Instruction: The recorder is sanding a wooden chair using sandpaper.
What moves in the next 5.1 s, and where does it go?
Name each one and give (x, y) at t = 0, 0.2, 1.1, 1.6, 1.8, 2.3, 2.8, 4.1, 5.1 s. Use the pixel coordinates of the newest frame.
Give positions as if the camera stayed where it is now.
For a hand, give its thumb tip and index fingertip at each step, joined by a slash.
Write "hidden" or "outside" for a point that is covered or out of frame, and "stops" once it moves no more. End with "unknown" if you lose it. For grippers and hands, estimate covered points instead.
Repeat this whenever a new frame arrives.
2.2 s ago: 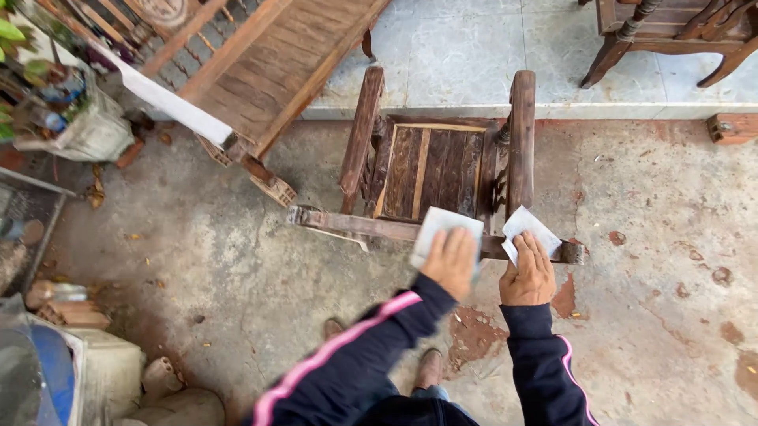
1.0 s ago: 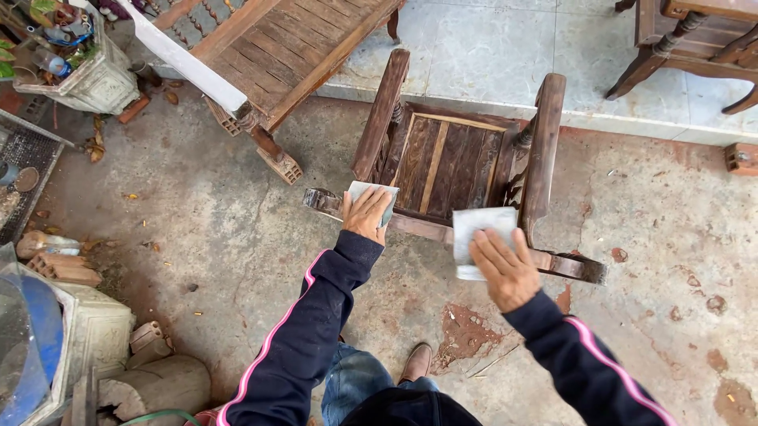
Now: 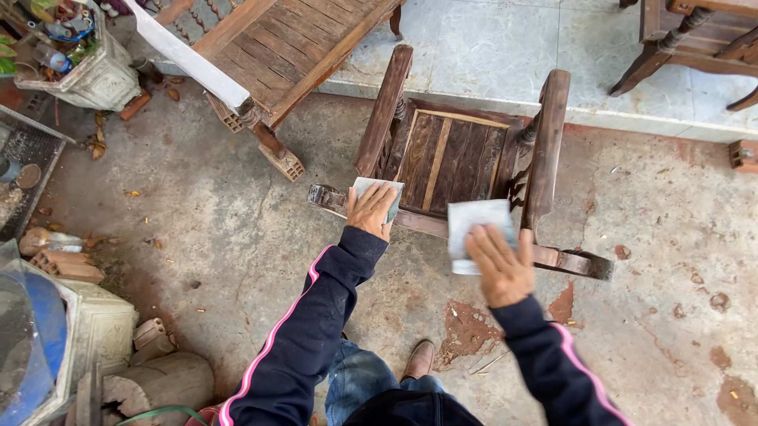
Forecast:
folded sandpaper with blue-green side: (377, 198) (376, 195) (375, 197) (375, 194) (375, 194) (374, 194) (369, 195) (358, 189) (354, 190)
pale grey sandpaper sheet: (480, 234) (478, 234) (469, 225) (462, 232) (479, 240) (481, 246) (473, 240) (470, 234) (473, 230)
left hand: (387, 218)/(393, 189) (388, 215)/(393, 187) (387, 217)/(392, 188) (388, 216)/(391, 185) (386, 213)/(391, 187) (385, 212)/(390, 185) (378, 216)/(385, 187) (359, 216)/(376, 186) (355, 215)/(373, 186)
right hand: (487, 251)/(469, 236) (482, 253)/(468, 237) (490, 246)/(487, 231) (470, 250)/(461, 231) (486, 255)/(474, 236) (490, 263)/(477, 240) (467, 254)/(468, 238) (459, 253)/(466, 231) (464, 250)/(468, 226)

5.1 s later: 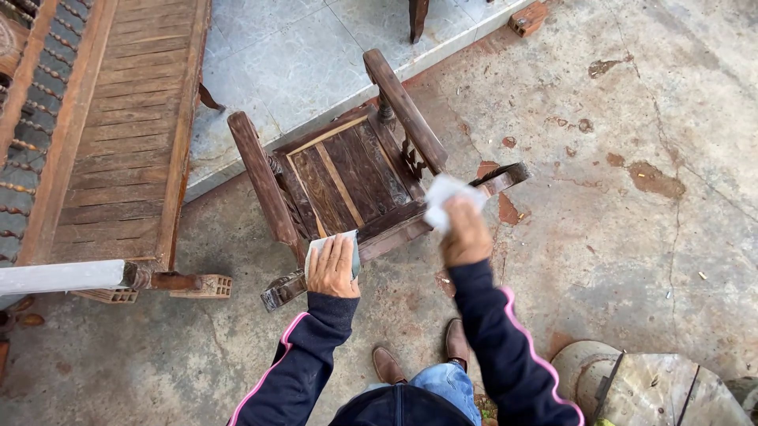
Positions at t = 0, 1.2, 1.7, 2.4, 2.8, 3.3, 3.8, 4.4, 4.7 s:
folded sandpaper with blue-green side: (333, 254) (331, 257) (349, 259) (402, 223) (402, 215) (356, 232) (342, 243) (380, 226) (349, 245)
pale grey sandpaper sheet: (452, 202) (440, 223) (495, 190) (471, 159) (471, 154) (477, 152) (477, 151) stops
left hand: (350, 274)/(347, 238) (350, 274)/(344, 240) (366, 270)/(360, 245) (421, 218)/(407, 206) (420, 209)/(409, 198) (382, 224)/(368, 206) (360, 222)/(339, 222) (388, 217)/(368, 215) (362, 220)/(342, 227)
right hand: (458, 222)/(448, 203) (442, 239)/(428, 223) (505, 201)/(492, 187) (481, 164)/(468, 155) (480, 157)/(470, 149) (486, 153)/(474, 145) (485, 151)/(476, 143) (490, 149)/(478, 142) (492, 146)/(480, 140)

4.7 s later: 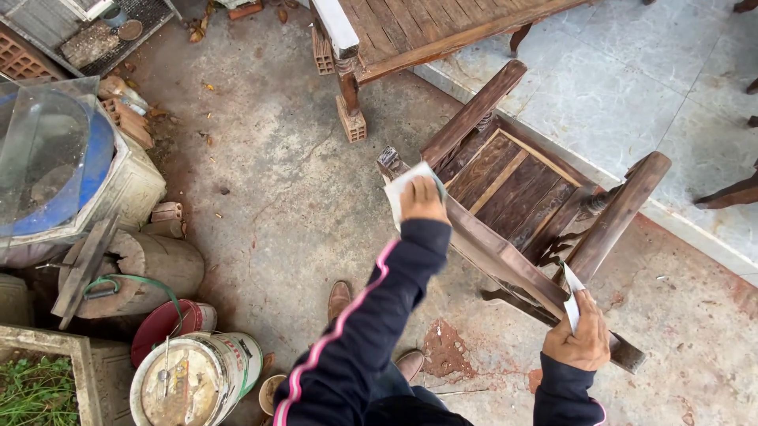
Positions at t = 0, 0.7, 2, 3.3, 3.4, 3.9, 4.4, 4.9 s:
folded sandpaper with blue-green side: (413, 192) (456, 236) (463, 218) (395, 152) (397, 153) stops
pale grey sandpaper sheet: (572, 296) (570, 297) (573, 293) (433, 192) (447, 212) (435, 205) (435, 203) (427, 195)
left hand: (442, 195)/(429, 179) (467, 258)/(477, 236) (481, 258)/(489, 227) (395, 155)/(401, 139) (394, 159)/(402, 141) (388, 165)/(399, 142) stops
right hand: (580, 307)/(582, 290) (576, 308)/(581, 292) (577, 304)/(582, 287) (432, 215)/(426, 186) (448, 232)/(437, 201) (433, 219)/(429, 193) (431, 224)/(430, 198) (422, 215)/(418, 187)

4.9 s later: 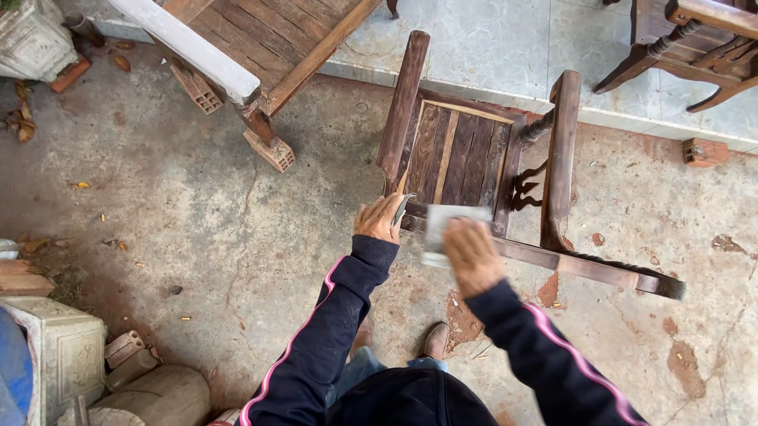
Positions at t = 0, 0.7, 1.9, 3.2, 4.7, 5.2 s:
folded sandpaper with blue-green side: (400, 209) (396, 210) (391, 213) (459, 215) (463, 212) (463, 211)
pale grey sandpaper sheet: (456, 234) (475, 249) (495, 258) (544, 243) (544, 238) (555, 245)
left hand: (395, 221)/(398, 193) (391, 221)/(395, 194) (389, 221)/(392, 198) (471, 239)/(477, 208) (472, 229)/(478, 201) (471, 231)/(478, 200)
right hand: (461, 254)/(444, 232) (482, 266)/(465, 245) (503, 277)/(495, 253) (580, 259)/(542, 245) (561, 254)/(534, 236) (575, 261)/(549, 249)

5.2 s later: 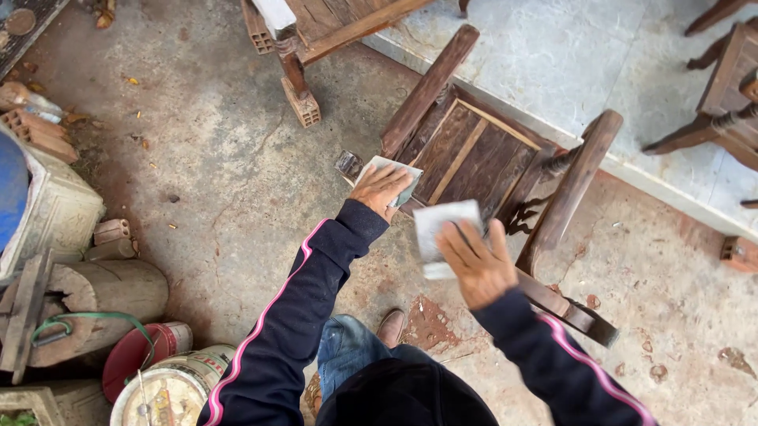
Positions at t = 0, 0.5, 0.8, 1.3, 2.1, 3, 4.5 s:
folded sandpaper with blue-green side: (392, 180) (393, 178) (394, 180) (365, 172) (359, 160) (353, 162) (404, 215)
pale grey sandpaper sheet: (449, 238) (481, 250) (474, 241) (433, 226) (423, 210) (396, 201) (474, 271)
left hand: (394, 204)/(409, 175) (394, 202)/(410, 174) (383, 186)/(397, 168) (358, 181)/(362, 154) (354, 180)/(357, 148) (345, 177)/(350, 152) (401, 243)/(433, 219)
right hand: (463, 263)/(440, 238) (499, 263)/(479, 245) (486, 265)/(467, 239) (433, 250)/(426, 221) (434, 229)/(419, 205) (392, 230)/(396, 195) (458, 289)/(474, 267)

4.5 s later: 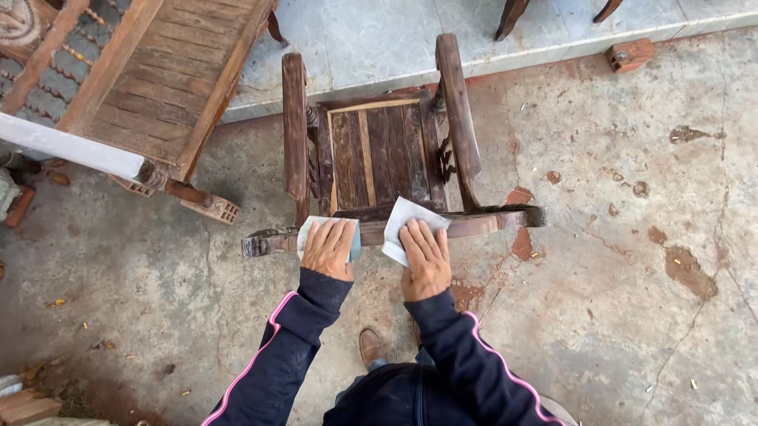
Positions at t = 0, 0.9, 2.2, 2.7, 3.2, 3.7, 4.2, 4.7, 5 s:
pale grey sandpaper sheet: (413, 231) (435, 238) (442, 238) (488, 223) (452, 240) (415, 235) (425, 237) (459, 242) (422, 236)
right hand: (415, 254)/(409, 228) (450, 250)/(428, 232) (453, 253)/(435, 232) (495, 246)/(484, 225) (448, 258)/(435, 237) (417, 256)/(408, 234) (439, 259)/(429, 234) (469, 260)/(451, 239) (448, 250)/(420, 234)

